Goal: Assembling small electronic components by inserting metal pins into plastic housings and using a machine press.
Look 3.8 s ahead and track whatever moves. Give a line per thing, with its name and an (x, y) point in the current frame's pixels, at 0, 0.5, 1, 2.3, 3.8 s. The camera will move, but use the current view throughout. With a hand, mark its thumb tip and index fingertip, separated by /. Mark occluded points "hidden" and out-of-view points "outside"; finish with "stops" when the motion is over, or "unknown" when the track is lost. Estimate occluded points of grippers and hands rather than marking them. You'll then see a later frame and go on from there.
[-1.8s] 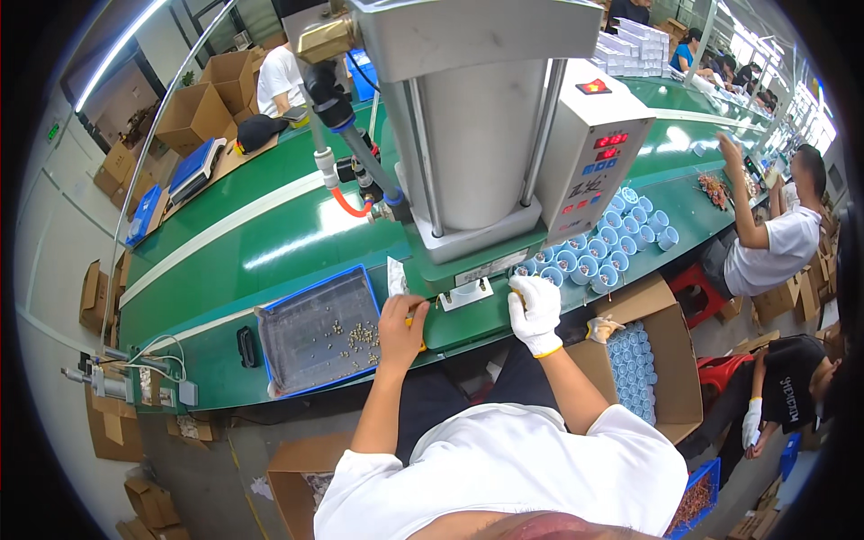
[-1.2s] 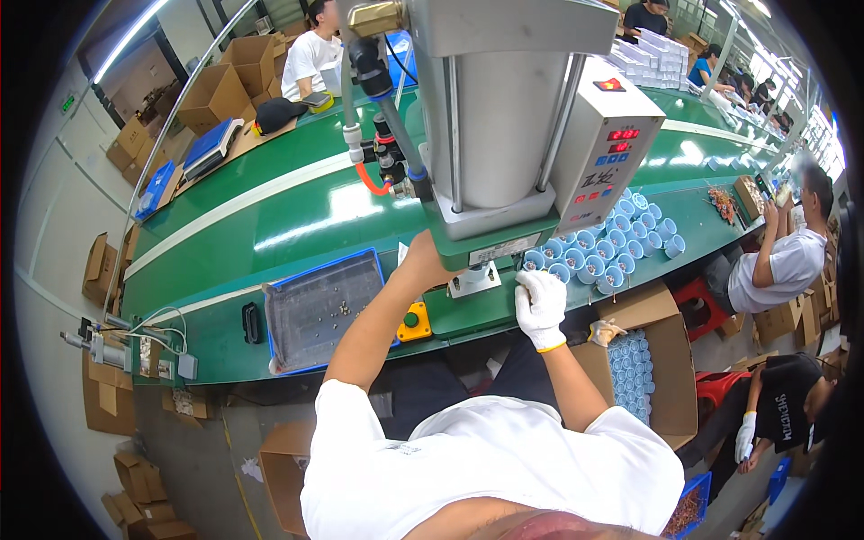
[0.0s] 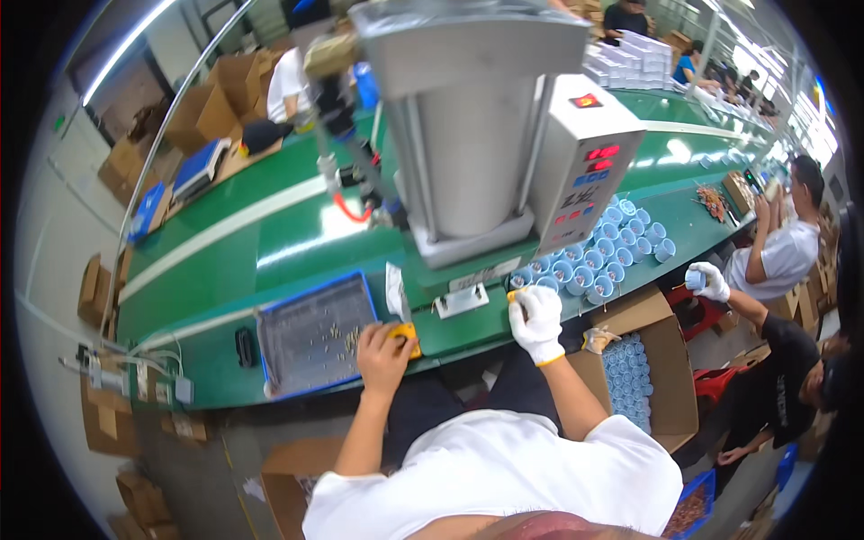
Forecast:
left hand: (410, 340)/(400, 339) (376, 338)/(374, 332) (374, 335)/(372, 332) (356, 336)/(354, 331) (394, 346)/(393, 341)
right hand: (516, 305)/(518, 297) (507, 310)/(505, 300) (508, 310)/(510, 295) (549, 216)/(553, 208) (500, 304)/(512, 286)

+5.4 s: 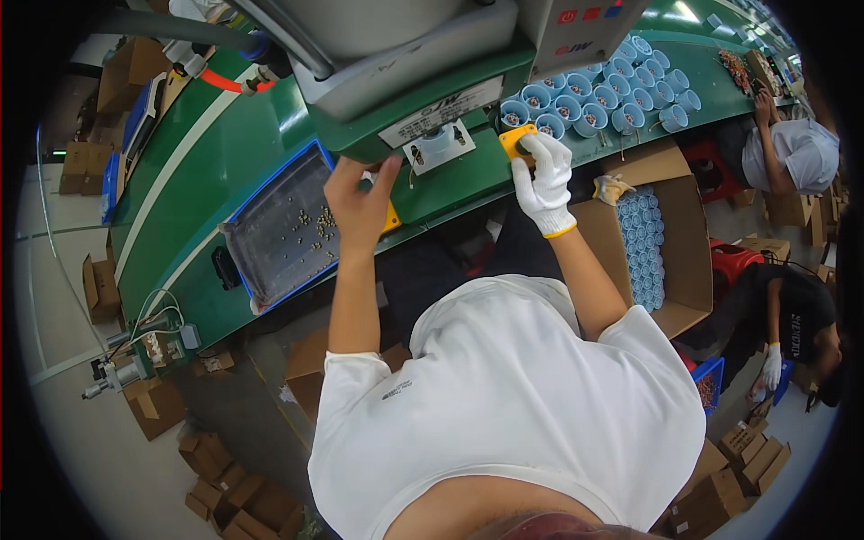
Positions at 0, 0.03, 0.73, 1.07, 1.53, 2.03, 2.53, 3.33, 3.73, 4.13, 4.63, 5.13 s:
light blue plastic cup housing: (436, 139) (436, 139) (436, 139) (436, 139) (436, 139) (436, 139) (436, 139) (440, 139) (657, 4) stops
light blue plastic cup housing: hidden hidden hidden hidden hidden hidden hidden hidden hidden hidden (474, 139) (435, 139)
left hand: (394, 160)/(384, 151) (398, 151)/(388, 141) (424, 124)/(420, 109) (381, 208)/(371, 202) (310, 204)/(303, 196) (289, 199)/(287, 198) (317, 202)/(316, 196) (322, 203)/(319, 201) (325, 232)/(323, 229) (376, 215)/(375, 212) (375, 212)/(375, 209) (371, 227)/(370, 224)
right hand: (521, 162)/(525, 141) (519, 161)/(524, 140) (516, 160)/(522, 140) (520, 157)/(519, 137) (530, 154)/(525, 140) (532, 153)/(529, 139) (533, 151)/(529, 138) (418, 147)/(437, 115) (502, 20)/(507, 13) (562, 69)/(567, 56) (469, 159)/(485, 122) (420, 153)/(434, 121)

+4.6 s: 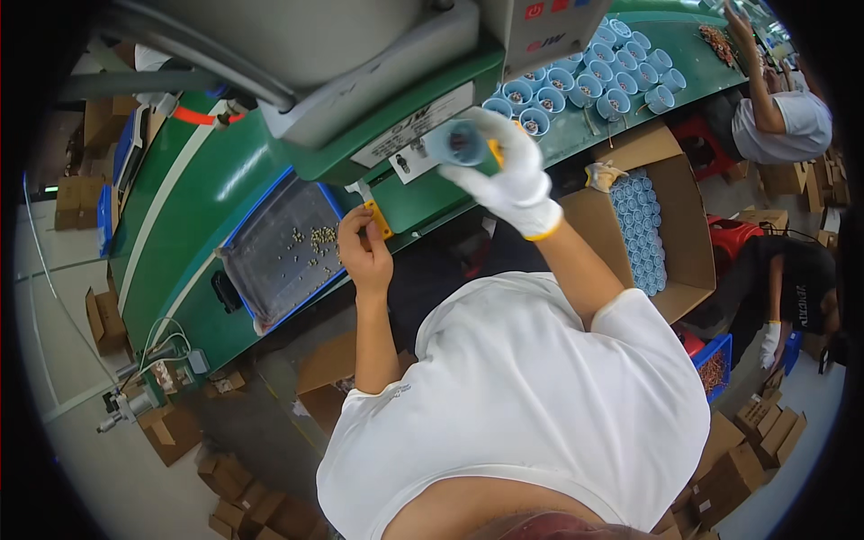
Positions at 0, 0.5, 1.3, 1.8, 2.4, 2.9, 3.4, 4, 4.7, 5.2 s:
light blue plastic cup housing: (458, 143) (422, 144) stops
left hand: (368, 222)/(368, 218) (365, 237)/(365, 234) (368, 235)/(368, 232) (373, 233)/(369, 229) (373, 193)/(373, 197) (374, 197)/(373, 201) (387, 135)/(371, 112) (412, 126)/(402, 116) (380, 227)/(371, 223) (283, 243)/(281, 237)
right hand: (456, 162)/(469, 124) (406, 160)/(417, 127) (421, 155)/(430, 125) (507, 157)/(507, 143) (483, 152)/(483, 140) (507, 151)/(504, 140) (505, 148)/(505, 131) (503, 154)/(504, 136) (505, 139)/(501, 126) (515, 141)/(508, 128)

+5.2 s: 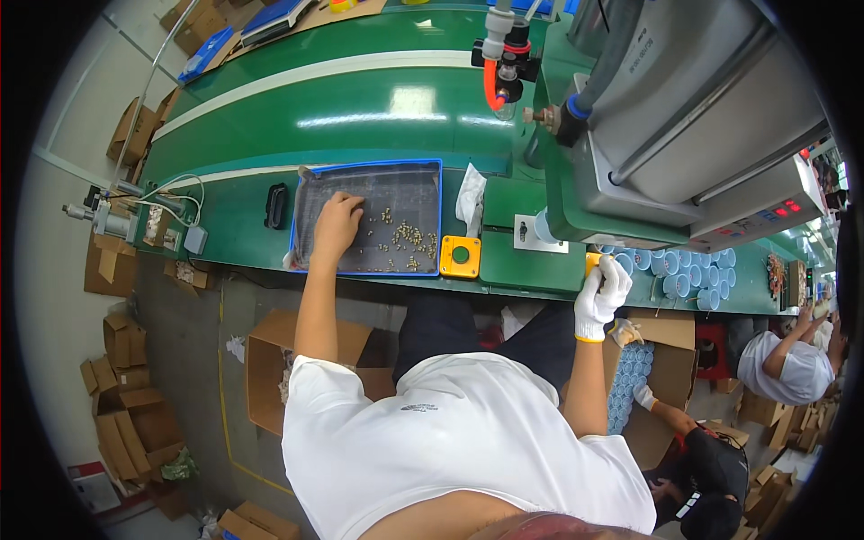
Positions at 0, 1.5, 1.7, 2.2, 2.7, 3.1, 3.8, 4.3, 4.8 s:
light blue plastic cup housing: (545, 227) (623, 243) hidden hidden hidden hidden hidden hidden hidden
light blue plastic cup housing: hidden hidden hidden hidden (656, 254) (587, 242) (559, 231) stops
left hand: (362, 208)/(362, 202) (468, 230)/(469, 227) (465, 227)/(466, 222) (466, 224)/(467, 221) (470, 226)/(470, 223) (473, 226)/(473, 224) (471, 227)/(471, 224) (467, 234)/(467, 229) (453, 257)/(453, 253)
right hand: (598, 269)/(602, 257) (609, 227)/(632, 222) (630, 147)/(638, 143) (649, 252)/(656, 240) (669, 255)/(675, 247) (576, 246)/(593, 216) (533, 225)/(562, 204) (530, 235)/(558, 210) (593, 270)/(600, 260)

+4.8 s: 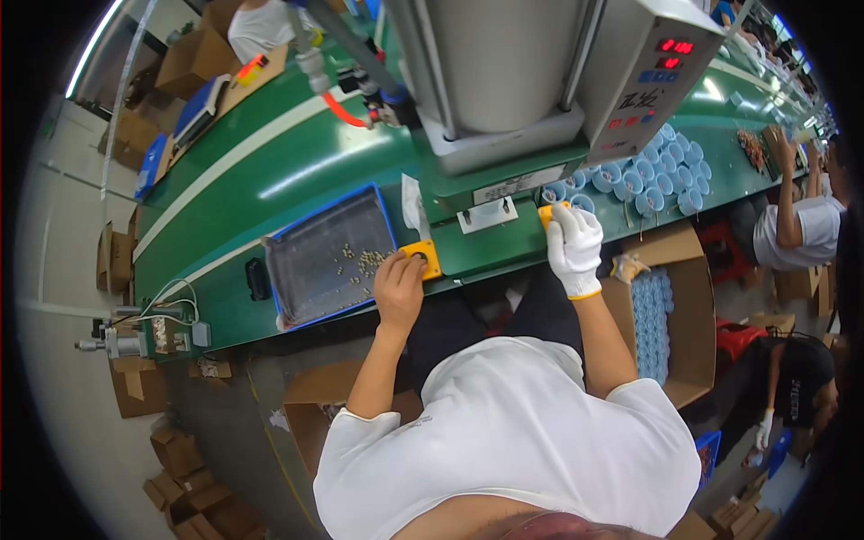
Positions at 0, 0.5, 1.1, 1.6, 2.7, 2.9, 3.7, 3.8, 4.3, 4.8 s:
light blue plastic cup housing: (486, 211) (486, 211) (486, 211) (486, 211) (486, 211) (486, 211) (486, 211) (486, 211) (486, 211) (503, 187)
left hand: (419, 265)/(416, 261) (435, 218)/(432, 214) (438, 203)/(437, 195) (440, 206)/(435, 206) (460, 202)/(456, 184) (422, 253)/(414, 247) (336, 257)/(335, 253) (336, 257)/(335, 253) (422, 227)/(416, 236) (438, 220)/(427, 231)
right hand: (552, 223)/(554, 211) (528, 202)/(531, 192) (525, 199)/(529, 186) (529, 199)/(530, 189) (551, 216)/(553, 202) (554, 221)/(553, 212) (556, 213)/(553, 197) (555, 213)/(553, 199) (517, 212)/(536, 180) (492, 193)/(514, 167)

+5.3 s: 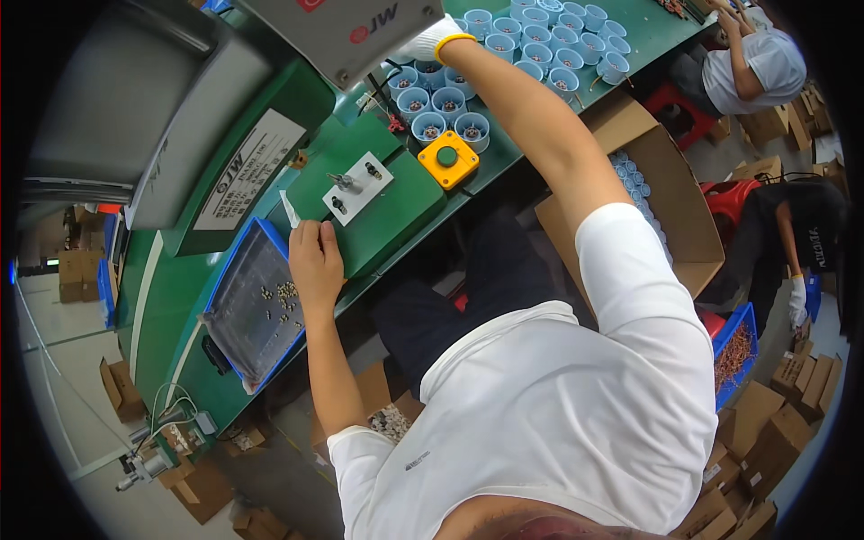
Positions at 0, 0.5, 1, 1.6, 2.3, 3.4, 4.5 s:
left hand: (328, 221)/(325, 232) (325, 226)/(321, 236) (336, 220)/(330, 233) (329, 232)/(326, 237) (312, 243)/(313, 246) (315, 236)/(311, 239) (341, 169)/(334, 164)
right hand: (395, 35)/(415, 30) (460, 72)/(460, 59) (329, 200)/(331, 138) (344, 196)/(341, 144) (422, 152)/(421, 145) (444, 165)/(441, 150) (450, 168)/(445, 150)

